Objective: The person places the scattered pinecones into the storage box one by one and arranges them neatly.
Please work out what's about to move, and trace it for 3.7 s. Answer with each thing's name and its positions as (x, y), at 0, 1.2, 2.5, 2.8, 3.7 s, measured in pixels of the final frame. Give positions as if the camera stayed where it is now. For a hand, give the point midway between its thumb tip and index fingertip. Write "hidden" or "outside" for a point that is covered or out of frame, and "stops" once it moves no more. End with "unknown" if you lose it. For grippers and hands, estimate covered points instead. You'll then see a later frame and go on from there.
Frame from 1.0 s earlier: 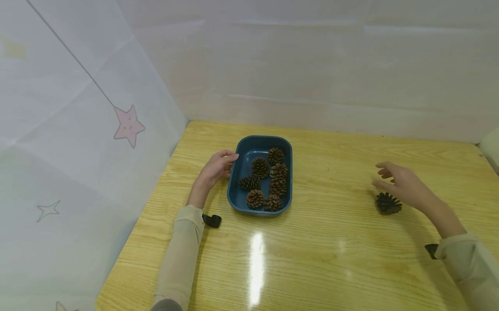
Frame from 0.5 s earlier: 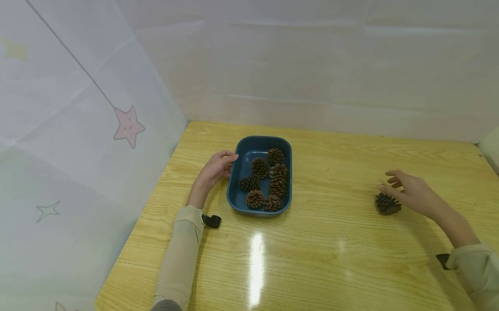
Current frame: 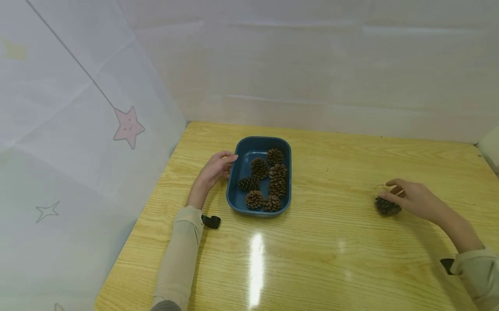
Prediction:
dark brown pinecone: (388, 205) (383, 193) (359, 165) (351, 158) (324, 139)
right hand: (375, 190) (369, 187) (348, 159) (340, 153) (315, 135)

